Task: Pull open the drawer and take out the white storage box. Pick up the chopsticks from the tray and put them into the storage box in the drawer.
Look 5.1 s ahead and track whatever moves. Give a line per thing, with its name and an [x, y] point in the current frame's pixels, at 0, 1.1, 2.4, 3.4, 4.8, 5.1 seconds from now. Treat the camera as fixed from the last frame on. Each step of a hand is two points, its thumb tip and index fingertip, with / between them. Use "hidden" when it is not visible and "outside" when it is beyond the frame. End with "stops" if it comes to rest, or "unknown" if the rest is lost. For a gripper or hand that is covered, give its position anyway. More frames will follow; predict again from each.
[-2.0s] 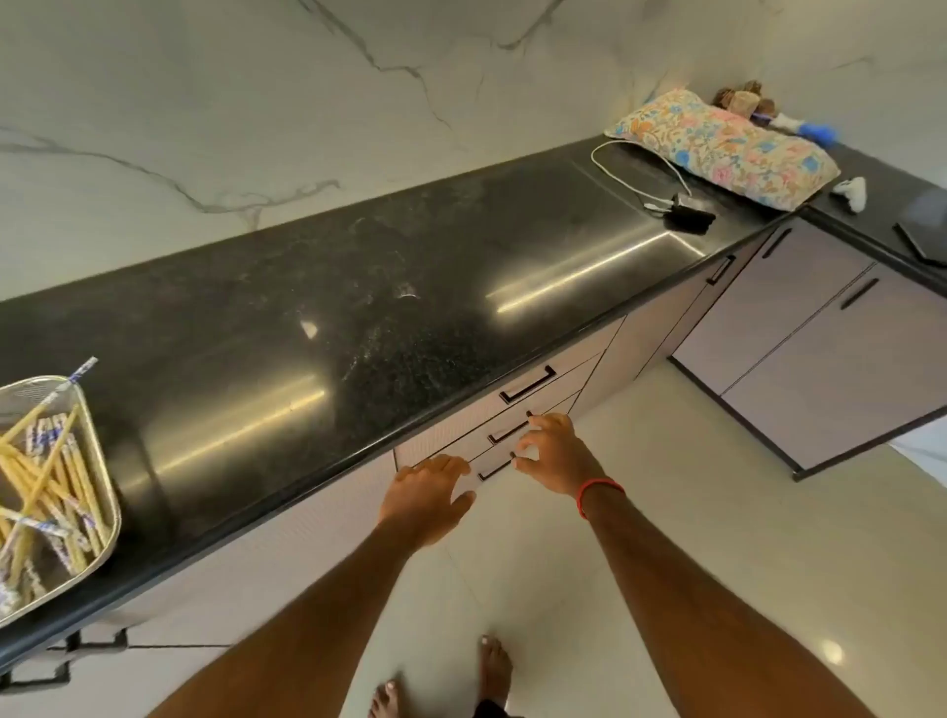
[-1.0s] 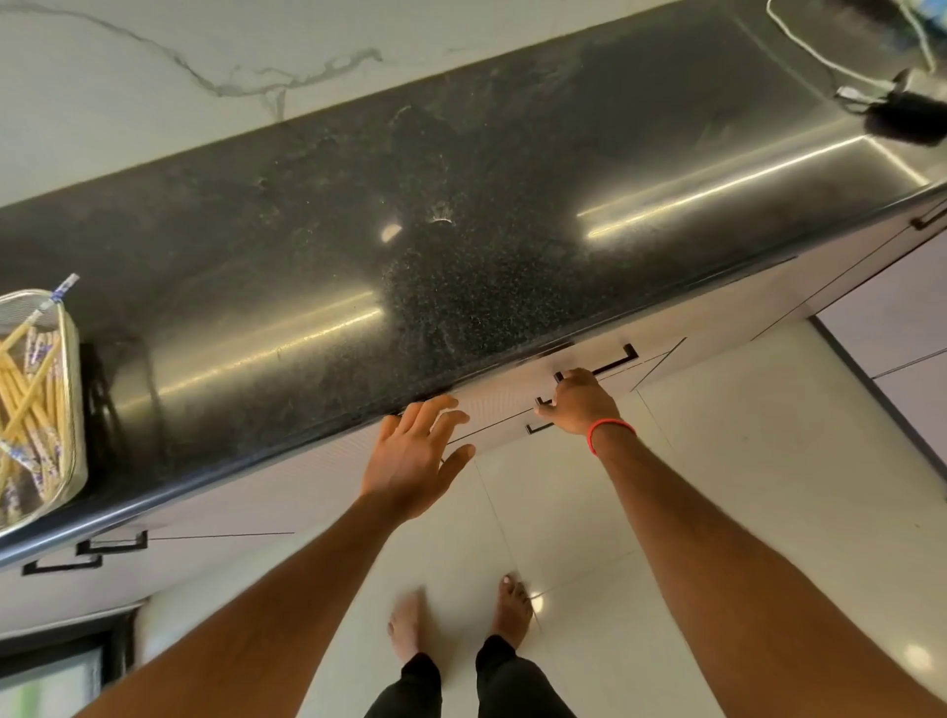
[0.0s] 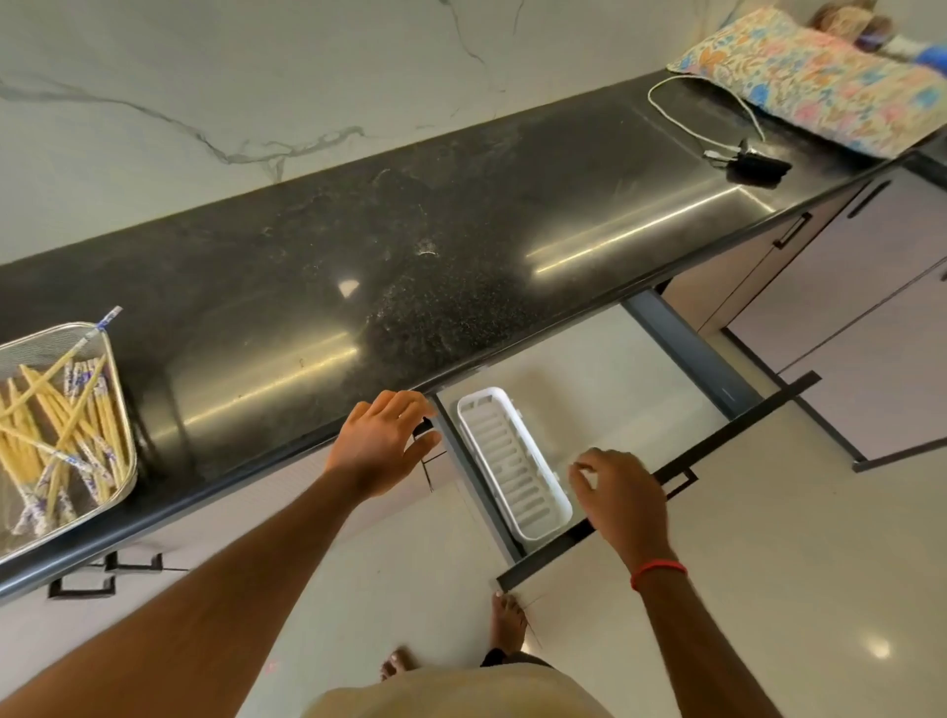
kitchen drawer with black handle: [621, 415] [635, 463] stops
white plastic storage box: [512, 463] [520, 528] hidden hidden hidden hidden
left hand: [434, 436]/[428, 414] [381, 490]/[372, 425] [70, 399]/[39, 370] outside outside outside
right hand: [574, 470]/[581, 470] [451, 533]/[463, 484] [98, 408]/[110, 360] [41, 397]/[13, 390] outside [29, 435]/[26, 422]

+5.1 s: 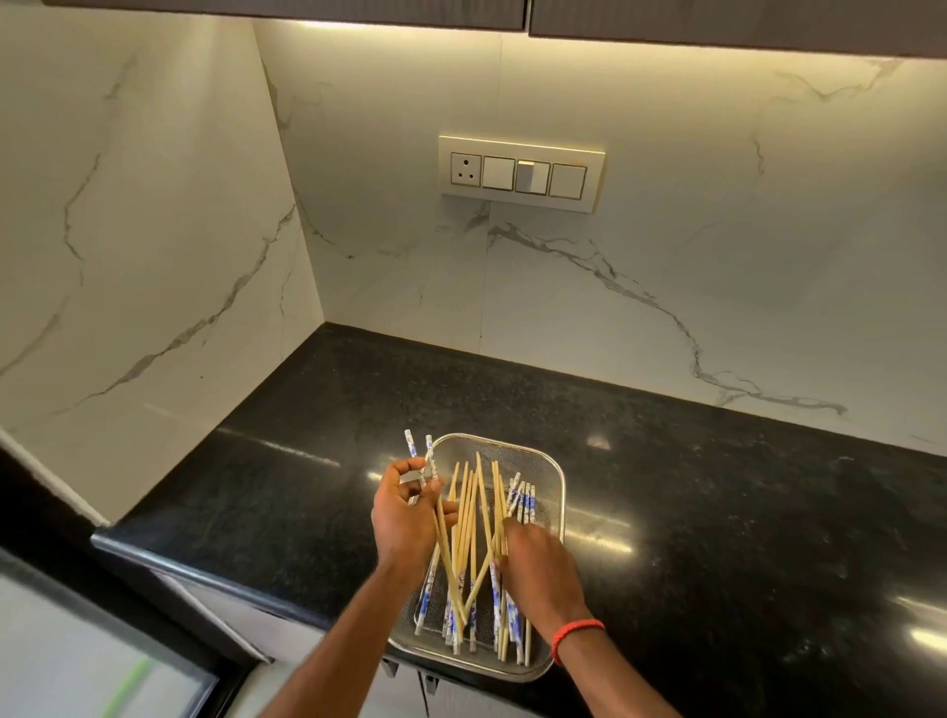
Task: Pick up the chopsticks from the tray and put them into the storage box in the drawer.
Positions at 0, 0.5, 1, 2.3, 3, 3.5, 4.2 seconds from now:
bunch of blue-patterned wooden chopsticks: [438, 526] [464, 547] [486, 548] outside outside outside outside
left hand: [432, 482]/[424, 463] [457, 497]/[455, 478] [480, 502]/[483, 502] [657, 701]/[674, 687] outside outside outside
right hand: [497, 547]/[497, 531] [506, 520]/[502, 514] [487, 535]/[486, 513] [625, 717]/[671, 684] outside outside outside

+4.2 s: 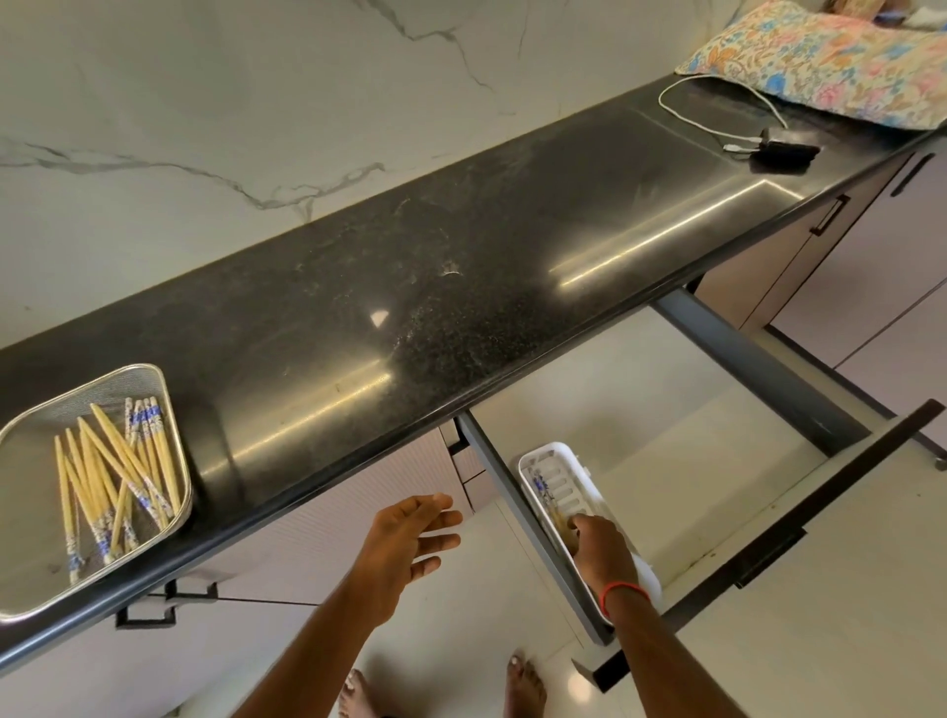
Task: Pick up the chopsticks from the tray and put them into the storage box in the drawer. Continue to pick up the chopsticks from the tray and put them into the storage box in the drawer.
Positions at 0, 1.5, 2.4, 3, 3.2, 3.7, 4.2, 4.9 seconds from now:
bunch of blue-patterned wooden chopsticks: hidden hidden hidden outside [12, 519] outside outside outside
left hand: [435, 500]/[451, 507] [86, 495]/[121, 488] outside outside/[29, 483] [15, 500]/[41, 485] outside outside/[23, 494] outside
right hand: [577, 536]/[567, 535] [261, 478]/[258, 475] [98, 473]/[102, 471] [5, 484]/outside [24, 477]/[7, 462] [103, 476]/[96, 440] outside [93, 490]/[92, 491]

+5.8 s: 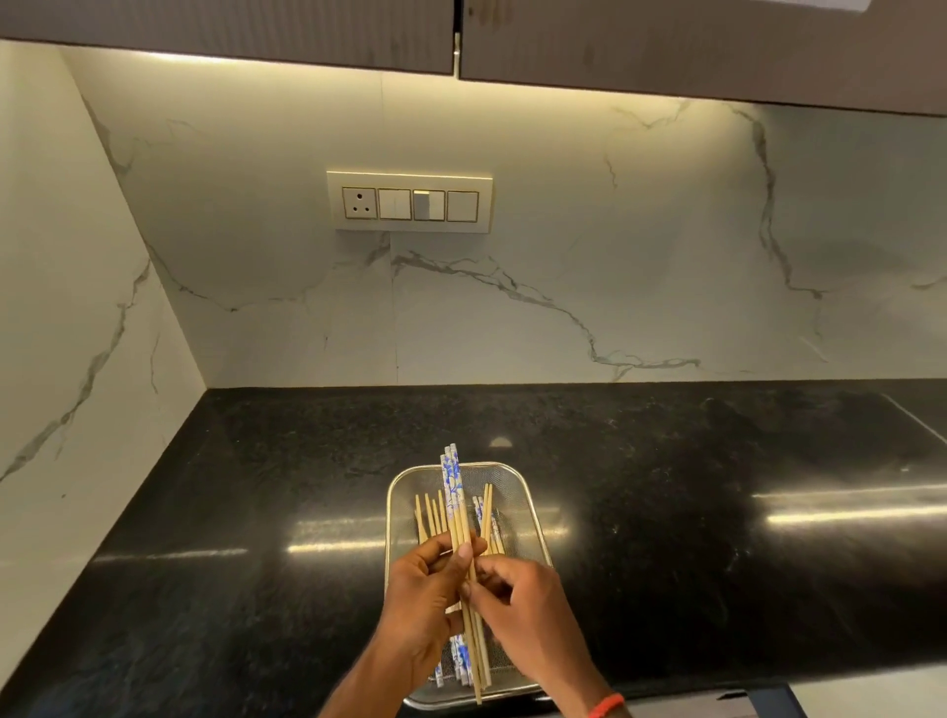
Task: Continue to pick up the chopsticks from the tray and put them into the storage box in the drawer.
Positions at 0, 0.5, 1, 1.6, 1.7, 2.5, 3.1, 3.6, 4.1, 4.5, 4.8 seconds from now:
bunch of blue-patterned wooden chopsticks: [466, 570] [554, 594] [696, 650] outside outside outside outside outside outside hidden hidden
left hand: [469, 556]/[481, 548] [552, 576]/[566, 572] [713, 632]/[721, 635] outside outside outside outside outside outside outside outside/[762, 681]
right hand: [464, 584]/[460, 585] [549, 615]/[551, 620] [697, 675]/[689, 663] outside outside outside outside outside outside outside outside/[770, 690]

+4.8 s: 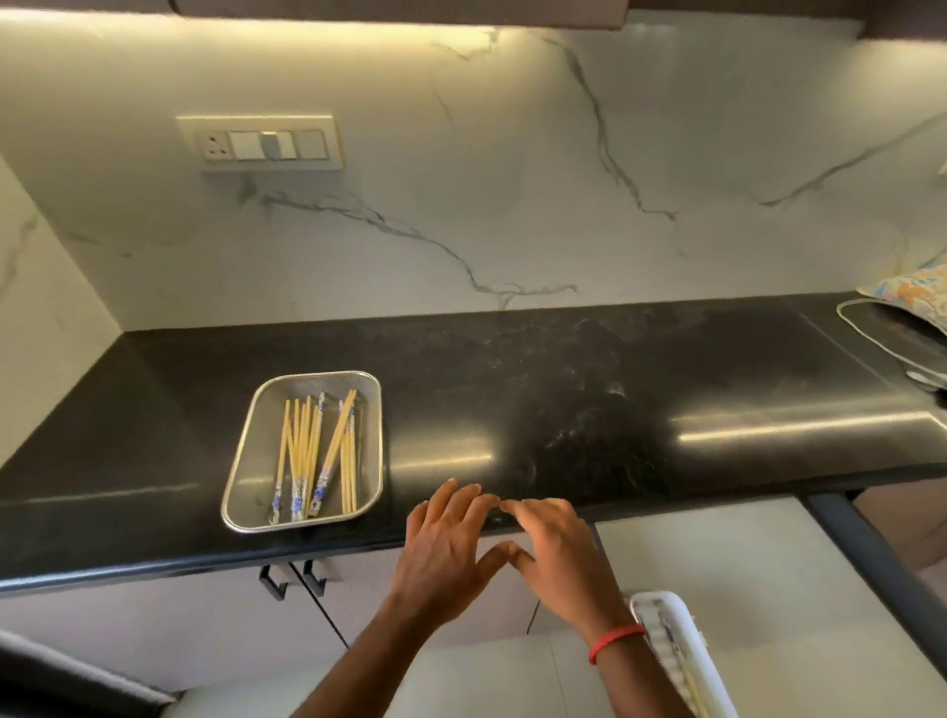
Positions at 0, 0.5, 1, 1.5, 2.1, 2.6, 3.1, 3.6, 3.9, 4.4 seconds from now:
bunch of blue-patterned wooden chopsticks: hidden hidden hidden [337, 433] [218, 432] [202, 447] [242, 443] [241, 440] [245, 446] [232, 455]
left hand: [509, 544]/[491, 492] [383, 469]/[366, 431] [284, 464]/[281, 440] [273, 441]/[274, 432] [218, 415]/[232, 418] [205, 435]/[215, 431] [235, 422]/[258, 428] [245, 424]/[260, 433] [240, 438]/[253, 438] [224, 436]/[237, 435]
right hand: [495, 546]/[499, 499] [390, 462]/[401, 432] [320, 467]/[325, 450] [333, 438]/[337, 424] [238, 460]/[242, 452] [278, 454]/[283, 453] [250, 402]/[244, 398] [256, 431]/[243, 431] [242, 425]/[234, 410] [285, 447]/[283, 447]

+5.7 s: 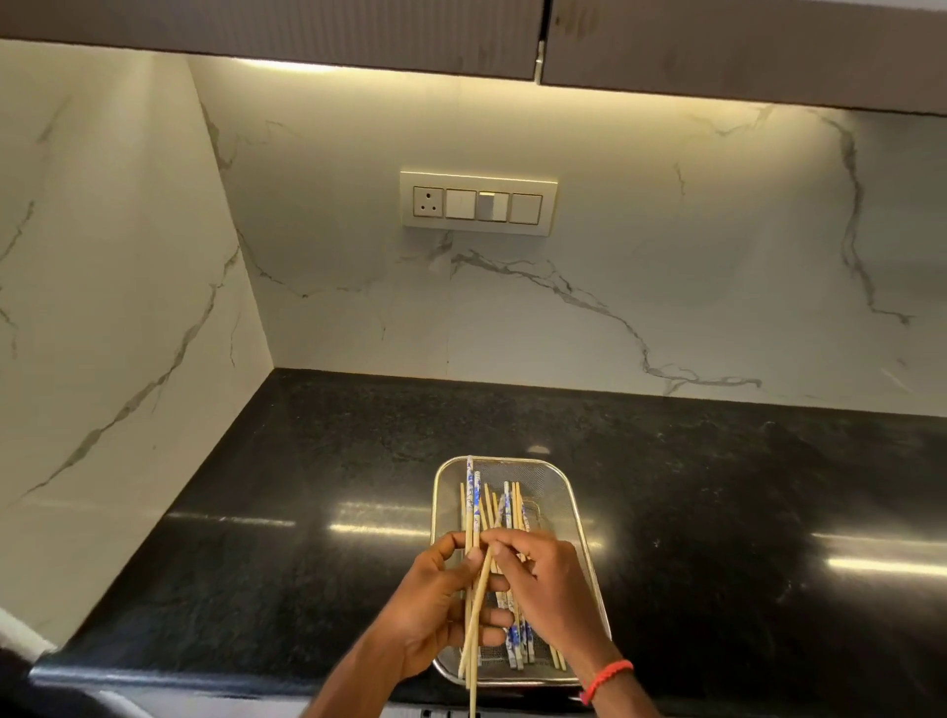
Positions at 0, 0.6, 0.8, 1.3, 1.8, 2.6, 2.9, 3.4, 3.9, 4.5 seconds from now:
bunch of blue-patterned wooden chopsticks: [475, 577] [565, 606] [599, 615] [731, 689] outside outside outside outside outside outside
left hand: [486, 556]/[495, 552] [572, 616]/[577, 570] [606, 636]/[601, 575] [745, 707]/[749, 642] outside outside outside outside outside outside
right hand: [491, 548]/[478, 540] [568, 566]/[591, 542] [601, 577]/[623, 559] [730, 662]/[742, 630] outside outside outside outside outside outside

